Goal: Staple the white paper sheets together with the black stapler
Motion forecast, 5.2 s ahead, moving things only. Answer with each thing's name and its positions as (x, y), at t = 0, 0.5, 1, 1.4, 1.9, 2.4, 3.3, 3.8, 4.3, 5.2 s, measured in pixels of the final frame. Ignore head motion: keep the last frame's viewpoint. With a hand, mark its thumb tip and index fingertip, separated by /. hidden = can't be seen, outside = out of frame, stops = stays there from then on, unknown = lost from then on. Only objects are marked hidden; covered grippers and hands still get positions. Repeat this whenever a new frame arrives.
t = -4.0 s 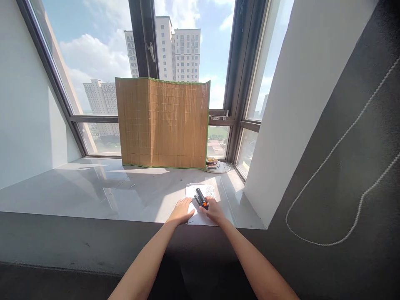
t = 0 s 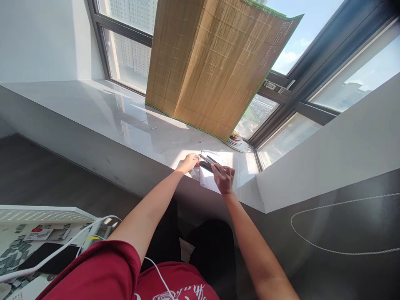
black stapler: (209, 164) (220, 168) stops
right hand: (217, 170)/(211, 166) (221, 169)/(223, 170) unknown

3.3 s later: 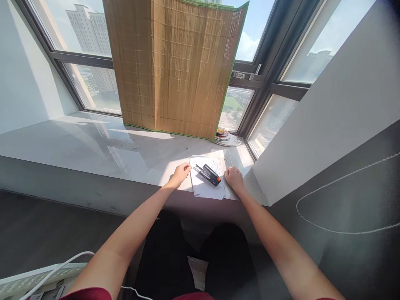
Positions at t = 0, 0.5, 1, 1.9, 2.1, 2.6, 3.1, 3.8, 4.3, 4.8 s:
left hand: (190, 166)/(192, 168) (190, 151)/(190, 149) (186, 153)/(188, 152) (195, 169)/(198, 169) (195, 170)/(197, 169) (197, 170)/(198, 170) (197, 173)/(199, 172) (194, 166)/(196, 166) (196, 169)/(197, 167) (197, 172)/(198, 171)
right hand: (228, 171)/(227, 173) (227, 170)/(226, 171) (227, 170)/(226, 171) (226, 169)/(224, 172) (221, 167)/(219, 170) (210, 176)/(209, 172) stops

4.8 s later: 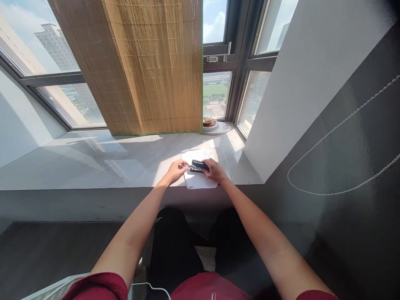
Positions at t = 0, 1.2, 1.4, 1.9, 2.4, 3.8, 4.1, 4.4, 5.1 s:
black stapler: (200, 166) (200, 166) (201, 165) (202, 165) (199, 169) (226, 171) (225, 171) (225, 171) (217, 172)
left hand: (188, 167)/(189, 166) (188, 168)/(188, 167) (186, 166)/(187, 165) (187, 167)/(186, 163) (189, 171)/(189, 168) (213, 180)/(211, 168) (217, 178)/(212, 168) (218, 178)/(210, 164) (217, 182)/(211, 165)
right hand: (202, 169)/(201, 165) (202, 169)/(201, 165) (204, 168)/(202, 164) (204, 167)/(202, 163) (201, 171)/(198, 167) (226, 172)/(222, 165) (224, 172)/(220, 166) (224, 172)/(221, 166) (218, 174)/(210, 168)

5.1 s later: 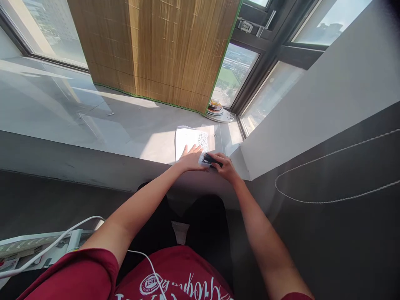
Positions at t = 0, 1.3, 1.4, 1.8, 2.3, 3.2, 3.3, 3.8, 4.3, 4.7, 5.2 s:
black stapler: (212, 160) (206, 160) (205, 160) (213, 158) (219, 154) (208, 150) (209, 152) (208, 153) (185, 145) (163, 137) (184, 148)
white paper sheets: (192, 145) (192, 143) (192, 144) (192, 146) (193, 147) (204, 154) (204, 154) (204, 154) (182, 147) (160, 141) (181, 149)
left hand: (208, 170)/(206, 151) (208, 170)/(206, 151) (208, 169)/(206, 151) (208, 169)/(205, 151) (195, 141)/(199, 142) (137, 137)/(127, 132) stops
right hand: (212, 162)/(206, 154) (210, 160)/(201, 154) (208, 161)/(200, 155) (215, 160)/(211, 150) (218, 154)/(219, 153) (207, 151)/(209, 149) (213, 147)/(214, 146) (209, 141)/(210, 136) (184, 132)/(186, 130) (163, 126)/(166, 121) (184, 135)/(185, 130)

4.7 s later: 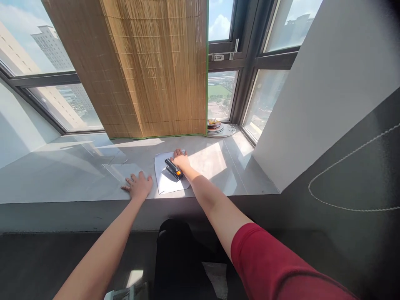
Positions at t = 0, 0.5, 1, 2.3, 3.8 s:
black stapler: (174, 168) (196, 173) (210, 173) stops
white paper sheets: (172, 172) (194, 176) (207, 176) stops
right hand: (172, 158)/(174, 152) (193, 161)/(193, 155) (228, 154)/(226, 156) (251, 160)/(247, 157) (262, 197)/(248, 196)

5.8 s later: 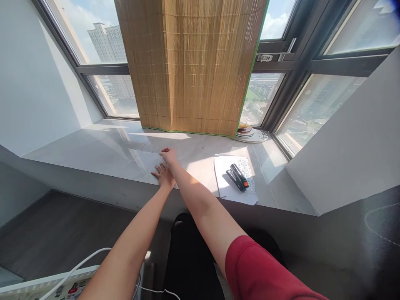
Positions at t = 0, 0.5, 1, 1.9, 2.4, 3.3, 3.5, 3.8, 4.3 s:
black stapler: (238, 178) (235, 173) (244, 170) (252, 183) (245, 184) stops
white paper sheets: (235, 179) (235, 179) (233, 177) (228, 172) (232, 171) (232, 171) (231, 171) (231, 171) hidden
left hand: (172, 170)/(167, 163) (175, 166)/(168, 163) (222, 188)/(225, 180) (246, 190)/(240, 178) stops
right hand: (159, 153)/(160, 152) (229, 175)/(231, 172) (246, 173)/(246, 167) (257, 186)/(249, 175) (251, 187)/(241, 177) stops

